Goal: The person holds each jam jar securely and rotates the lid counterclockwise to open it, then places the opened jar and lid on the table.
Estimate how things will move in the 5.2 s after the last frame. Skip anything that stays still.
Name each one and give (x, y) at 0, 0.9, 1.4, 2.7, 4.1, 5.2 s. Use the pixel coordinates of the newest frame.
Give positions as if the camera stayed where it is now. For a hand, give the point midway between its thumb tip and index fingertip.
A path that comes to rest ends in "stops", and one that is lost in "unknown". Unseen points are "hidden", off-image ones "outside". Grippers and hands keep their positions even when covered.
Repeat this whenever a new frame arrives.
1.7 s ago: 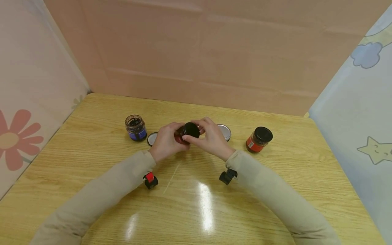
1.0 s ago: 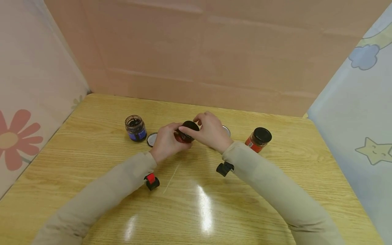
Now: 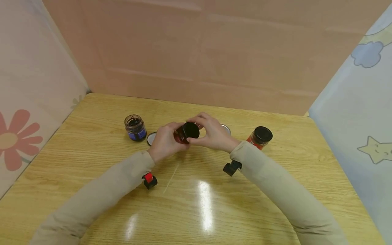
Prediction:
red jam jar: (183, 135) (183, 134) (182, 134) (183, 132) (180, 132) (177, 129)
black lid with white lining: (191, 131) (192, 131) (191, 130) (197, 127) (202, 132) (200, 130)
left hand: (191, 135) (190, 136) (189, 135) (188, 134) (186, 133) (182, 131)
right hand: (189, 131) (190, 132) (189, 131) (198, 127) (203, 133) (202, 131)

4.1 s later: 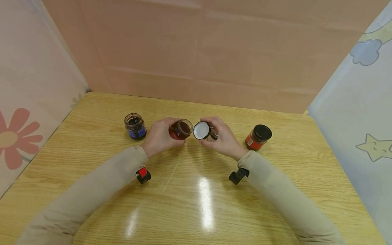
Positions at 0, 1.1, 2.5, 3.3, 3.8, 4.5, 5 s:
black lid with white lining: (202, 130) (200, 128) (194, 137) (193, 138) stops
right hand: (202, 131) (202, 129) (196, 137) (195, 138) stops

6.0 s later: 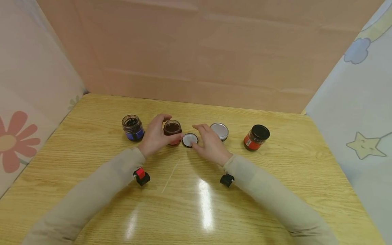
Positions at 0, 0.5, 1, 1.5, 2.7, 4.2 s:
left hand: (179, 126) (182, 121) (187, 119) (193, 121) (202, 125) (205, 130)
right hand: (194, 135) (197, 128) (205, 128) (214, 129) (221, 134) (221, 137)

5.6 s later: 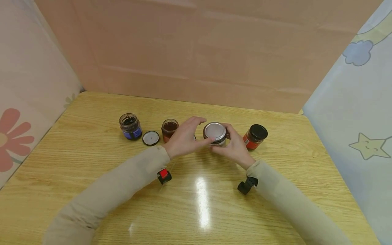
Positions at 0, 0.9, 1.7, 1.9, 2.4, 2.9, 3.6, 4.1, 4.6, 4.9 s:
silver lid: (215, 131) (211, 133) (210, 136) (210, 137) (210, 136) (211, 138) (212, 136) (213, 135) stops
left hand: (213, 130) (220, 136) (218, 137) (218, 139) (217, 140) (216, 139) (218, 135) (216, 129) (220, 132) (217, 136)
right hand: (217, 136) (213, 139) (212, 141) (211, 142) (210, 143) (209, 144) (209, 142) (207, 139) (213, 137) (214, 138)

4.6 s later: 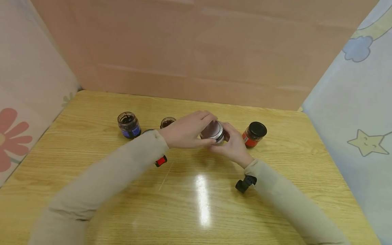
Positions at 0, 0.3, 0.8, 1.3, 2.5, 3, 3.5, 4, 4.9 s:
left hand: (219, 130) (216, 134) (217, 139) (219, 135) (218, 138) (219, 138) (221, 137) (221, 134) (223, 128)

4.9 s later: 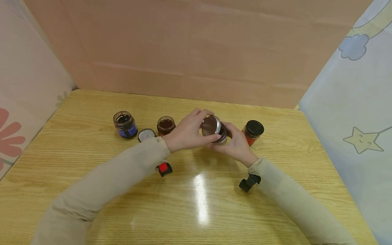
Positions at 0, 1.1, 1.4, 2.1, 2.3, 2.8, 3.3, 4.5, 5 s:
silver lid: (211, 127) (202, 129) (202, 132) (202, 138) (202, 138) (203, 139) stops
left hand: (220, 127) (208, 128) (208, 132) (207, 138) (207, 138) (207, 139) (207, 140) (208, 140) (210, 138)
right hand: (215, 134) (220, 135) (224, 134) (225, 136) (225, 136) (225, 136) (226, 136) (228, 130) (229, 126)

